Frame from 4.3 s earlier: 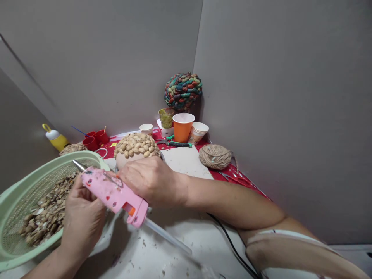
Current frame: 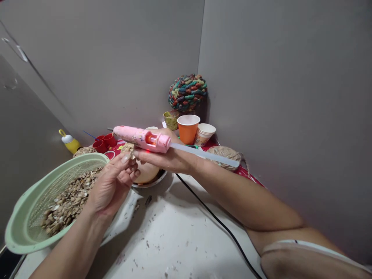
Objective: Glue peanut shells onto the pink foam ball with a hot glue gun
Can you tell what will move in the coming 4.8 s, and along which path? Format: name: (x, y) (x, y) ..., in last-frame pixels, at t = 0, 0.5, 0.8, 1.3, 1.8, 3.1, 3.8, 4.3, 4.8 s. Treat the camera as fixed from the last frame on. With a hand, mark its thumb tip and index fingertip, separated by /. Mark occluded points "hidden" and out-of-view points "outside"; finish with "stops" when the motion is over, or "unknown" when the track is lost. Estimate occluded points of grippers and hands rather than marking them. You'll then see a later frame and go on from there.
pink hot glue gun: (141, 138) (149, 149) (153, 156) (160, 168) (176, 169) (172, 192) stops
peanut shell piece: (132, 156) (131, 166) (137, 176) (146, 185) (134, 176) (125, 173) (124, 171) (123, 170) (123, 168)
left hand: (131, 155)/(133, 153) (128, 165)/(131, 164) (134, 178)/(136, 174) (145, 188)/(143, 183) (134, 179)/(128, 171) (127, 177)/(114, 169) (124, 176)/(113, 168) (123, 174)/(113, 165) (123, 172)/(113, 163)

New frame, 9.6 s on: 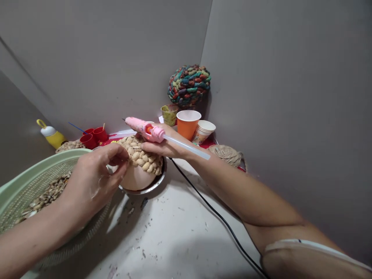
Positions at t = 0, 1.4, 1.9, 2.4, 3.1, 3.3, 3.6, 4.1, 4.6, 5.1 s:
pink hot glue gun: (144, 129) (144, 129) (143, 130) (142, 131) (139, 138) (139, 139) (139, 140) (138, 140) (139, 139) (140, 137)
peanut shell piece: (127, 159) (130, 160) (124, 166) stops
left hand: (125, 162)/(130, 164) (127, 161)/(135, 157) (126, 153)/(124, 134) (133, 154)/(128, 135) (131, 153)/(128, 136) (131, 155)/(129, 138) (133, 158)/(130, 139) (128, 155)/(130, 138) (132, 157)/(131, 139) (133, 156)/(129, 138)

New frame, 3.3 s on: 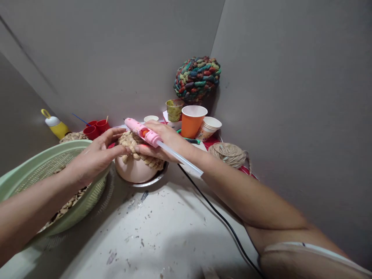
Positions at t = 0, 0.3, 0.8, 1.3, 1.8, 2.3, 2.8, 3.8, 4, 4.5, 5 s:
pink hot glue gun: (142, 132) (141, 132) (141, 133) (142, 131) (143, 130) (144, 126) stops
left hand: (133, 147)/(132, 130) (135, 150)/(133, 132) (130, 147)/(132, 131) (134, 149)/(133, 131) (135, 149)/(132, 131) (128, 136)/(126, 128) (136, 146)/(131, 146) (137, 145)/(139, 145) (136, 146)/(142, 147) stops
right hand: (135, 149)/(145, 143) (135, 151)/(144, 144) (137, 151)/(145, 145) (134, 148)/(146, 144) (135, 148)/(146, 144) (136, 137)/(141, 138) (140, 134)/(135, 125) unknown

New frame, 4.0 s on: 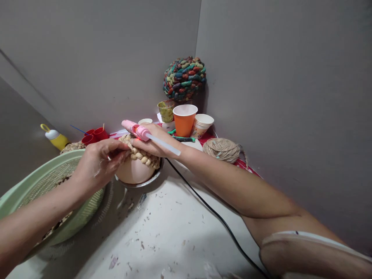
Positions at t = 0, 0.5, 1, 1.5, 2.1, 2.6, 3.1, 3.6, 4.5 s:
left hand: (128, 152)/(133, 152) (128, 152)/(132, 155) (130, 153)/(134, 155) (117, 154)/(120, 153) (130, 145)/(123, 131) (133, 147)/(126, 132) stops
right hand: (131, 141)/(137, 143) (132, 142)/(134, 141) (132, 141)/(134, 142) (132, 141)/(136, 140) (133, 140)/(131, 137) (133, 141)/(134, 142) (133, 145)/(137, 144) (134, 146)/(140, 144) (133, 149)/(140, 144)

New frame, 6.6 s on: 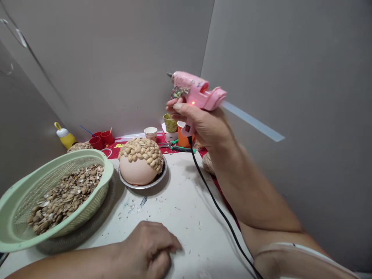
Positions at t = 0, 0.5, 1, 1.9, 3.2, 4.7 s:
pink hot glue gun: (195, 88) (180, 115) (160, 201) (167, 223) (185, 216) (175, 215)
left hand: (170, 260)/(186, 257) (168, 263)/(179, 255) (153, 263)/(149, 270) (148, 234)/(147, 233) (155, 228)/(149, 232) (105, 171)/(102, 170)
right hand: (172, 104)/(172, 106) (151, 137)/(148, 135) (144, 217)/(145, 226) (146, 236)/(159, 229) (163, 216)/(165, 221) (159, 212)/(163, 217)

